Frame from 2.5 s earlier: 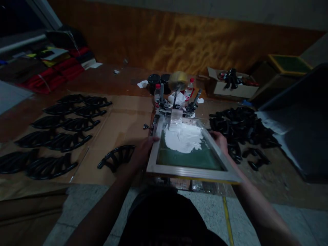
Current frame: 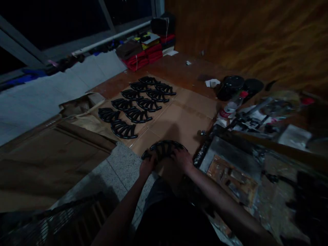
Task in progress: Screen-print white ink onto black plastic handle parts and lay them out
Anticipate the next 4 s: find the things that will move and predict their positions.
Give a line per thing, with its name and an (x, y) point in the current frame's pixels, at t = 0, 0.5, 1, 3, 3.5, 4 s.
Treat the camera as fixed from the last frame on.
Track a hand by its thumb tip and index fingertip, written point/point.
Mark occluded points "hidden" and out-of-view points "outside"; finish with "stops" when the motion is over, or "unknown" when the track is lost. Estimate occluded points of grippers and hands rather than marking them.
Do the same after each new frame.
aluminium screen-printing frame: (282, 142) (282, 142) (282, 142) (282, 142) (260, 145) (223, 179)
fanned bunch of black handles: (164, 148) (166, 131) (165, 131) (191, 97) stops
black plastic handle: hidden hidden hidden (294, 234) (235, 182) hidden
left hand: (157, 156)/(156, 158) (159, 133)/(156, 134) (168, 147)/(169, 139) (183, 139)/(184, 138) (256, 139)/(248, 143) (219, 172)/(217, 164)
right hand: (173, 156)/(174, 152) (165, 150)/(168, 144) (188, 134)/(186, 131) (301, 244)/(285, 232) (239, 190)/(230, 180) (284, 190)/(286, 184)

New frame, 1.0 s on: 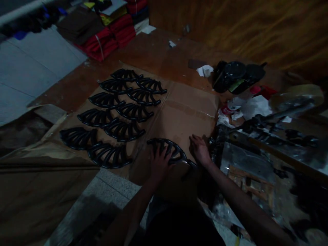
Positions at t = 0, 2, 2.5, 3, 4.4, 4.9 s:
aluminium screen-printing frame: (292, 149) (292, 149) (271, 144) (230, 177) outside (289, 166)
fanned bunch of black handles: (169, 150) (192, 98) stops
black plastic handle: hidden (306, 224) (256, 193) hidden (256, 195) (261, 198)
left hand: (173, 164)/(172, 152) (191, 155)/(191, 151) outside/(308, 184) (252, 202)/(241, 185) outside/(324, 184) unknown
right hand: (193, 142)/(189, 138) (312, 232)/(296, 222) (260, 200)/(249, 191) (306, 195)/(305, 187) (302, 194)/(293, 193) (269, 207)/(263, 203)

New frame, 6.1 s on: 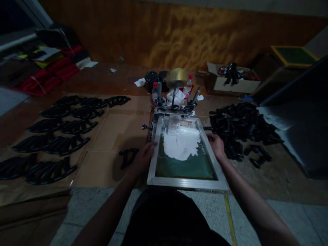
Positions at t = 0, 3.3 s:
right hand: (203, 136)/(199, 136) (203, 132)/(201, 128)

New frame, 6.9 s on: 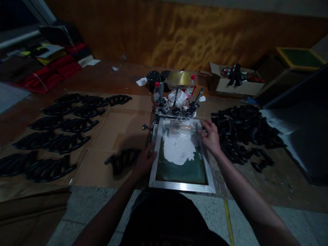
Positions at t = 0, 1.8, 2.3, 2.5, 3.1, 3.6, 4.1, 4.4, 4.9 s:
aluminium screen-printing frame: (181, 153) (207, 117) stops
fanned bunch of black handles: (123, 160) (123, 160) (122, 160) (122, 160) (120, 160) (115, 154) (112, 151) (114, 150) (117, 113)
black plastic handle: hidden hidden (221, 144) (222, 143) (174, 149) (179, 151) stops
black plastic handle: hidden (165, 155) (101, 171) hidden hidden hidden hidden hidden hidden
right hand: (198, 131)/(198, 123) (174, 157)/(173, 157) (219, 143)/(224, 143) (218, 143)/(224, 140) (175, 155)/(170, 152) (132, 161)/(133, 161) (124, 162)/(124, 159) (125, 161)/(125, 159) (129, 153)/(126, 146)

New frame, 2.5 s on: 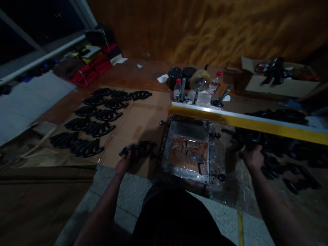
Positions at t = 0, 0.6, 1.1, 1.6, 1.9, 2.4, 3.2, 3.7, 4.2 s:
aluminium screen-printing frame: (241, 119) (241, 119) (241, 119) (241, 119) (241, 119) (241, 119) (241, 119) (241, 119) (201, 149)
fanned bunch of black handles: (139, 150) (138, 150) (135, 144) (133, 141) (134, 141) (140, 108) (135, 103) (138, 104) (138, 104)
black plastic handle: (246, 150) (190, 148) (195, 151) stops
right hand: (241, 149)/(250, 147) (190, 154)/(186, 150) (149, 152)/(149, 153) (141, 152)/(141, 150) (142, 152)/(142, 150) (146, 145)/(144, 138) (148, 146)/(144, 140) (168, 151)/(166, 140) unknown

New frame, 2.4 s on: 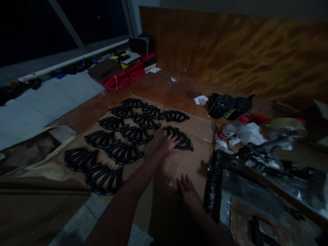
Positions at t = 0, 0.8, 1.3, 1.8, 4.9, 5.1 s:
aluminium screen-printing frame: (292, 184) (292, 184) (292, 184) (258, 221) (299, 231) (240, 213)
fanned bunch of black handles: (178, 137) (171, 127) (175, 131) stops
left hand: (177, 150)/(178, 142) (176, 136)/(173, 130) (205, 168)/(200, 161) (290, 243)/(272, 225) outside/(302, 245) outside/(249, 229)
right hand: (181, 193)/(177, 179) (183, 195)/(176, 180) (237, 241)/(229, 214) unknown

